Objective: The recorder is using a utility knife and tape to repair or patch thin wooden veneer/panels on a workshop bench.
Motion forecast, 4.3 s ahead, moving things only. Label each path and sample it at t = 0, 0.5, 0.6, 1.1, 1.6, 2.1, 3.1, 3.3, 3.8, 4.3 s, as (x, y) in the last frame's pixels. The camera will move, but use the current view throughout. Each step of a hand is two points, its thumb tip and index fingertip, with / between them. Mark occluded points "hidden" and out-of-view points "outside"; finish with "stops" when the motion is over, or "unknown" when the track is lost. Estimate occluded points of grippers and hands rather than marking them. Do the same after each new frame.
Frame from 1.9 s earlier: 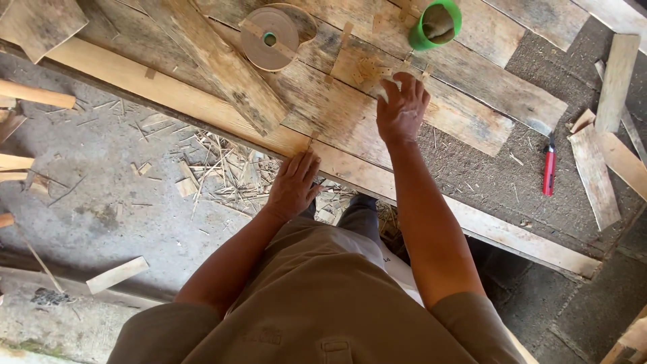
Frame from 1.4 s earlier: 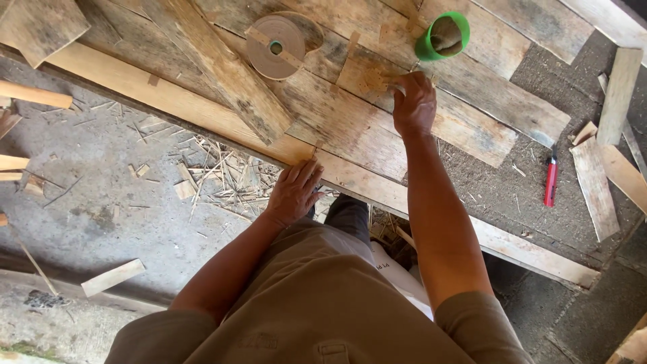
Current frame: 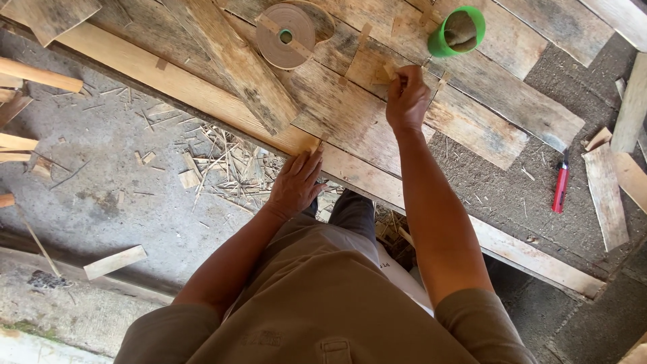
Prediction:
small brown tape piece: (390, 71) (416, 78) (422, 81) (423, 90) (447, 60) (445, 53) (480, 27) (476, 33) (459, 52) (446, 67)
left hand: (327, 187)/(319, 159) (324, 185)/(319, 162) (325, 182)/(319, 163) (418, 90)/(414, 83) (441, 56)/(439, 56) (420, 40)/(423, 31) (423, 23)/(418, 25) (422, 21)/(420, 25) (408, 22)/(410, 23) (193, 149)/(185, 147)
right hand: (398, 75)/(397, 73) (418, 84)/(421, 82) (423, 89)/(427, 87) (429, 97)/(447, 86) (459, 60)/(473, 51) (467, 53)/(482, 43) (480, 27)/(502, 26) (480, 36)/(491, 35) (464, 58)/(473, 52) (452, 75)/(463, 67)

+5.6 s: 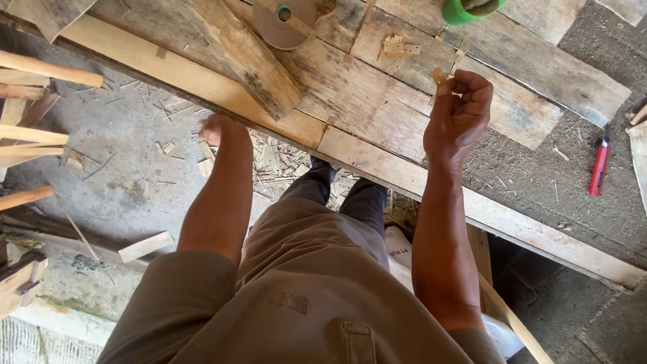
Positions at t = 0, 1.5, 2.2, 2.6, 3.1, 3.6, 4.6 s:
small brown tape piece: (439, 77) hidden (495, 12) (486, 6) (477, 10) (463, 20) (326, 174)
left hand: (201, 121)/(213, 126) (478, 9)/(439, 13) (487, 4)/outside outside (470, 2)/outside (454, 8)/outside (295, 200)/(293, 189)
right hand: (444, 84)/(456, 76) (488, 16)/(514, 6) (510, 15)/outside (522, 29)/outside (482, 53)/(493, 3) (478, 41)/(491, 19) (328, 173)/(330, 172)

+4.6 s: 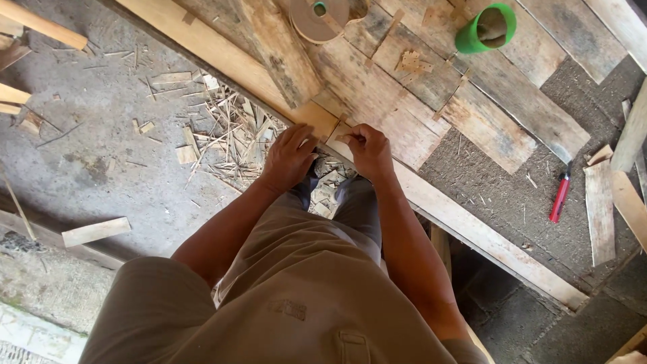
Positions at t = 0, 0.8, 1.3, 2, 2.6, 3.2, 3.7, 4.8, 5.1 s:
small brown tape piece: (345, 138) (333, 128) (331, 120) (334, 117) (332, 119) (329, 117) (328, 115) (327, 108) (327, 108)
left hand: (312, 155)/(315, 141) (302, 155)/(308, 135) (299, 144)/(309, 128) (300, 140)/(306, 124) (299, 140)/(306, 124) (309, 115)/(303, 108) (306, 116)/(304, 110) (319, 114)/(313, 107) (319, 112)/(314, 105)
right hand: (347, 136)/(348, 136) (329, 135)/(342, 127) (325, 127)/(340, 118) (328, 124)/(346, 118) (324, 129)/(345, 116) (323, 127)/(345, 114) (322, 127)/(347, 113) (427, 93)/(418, 65) (422, 81)/(417, 64)

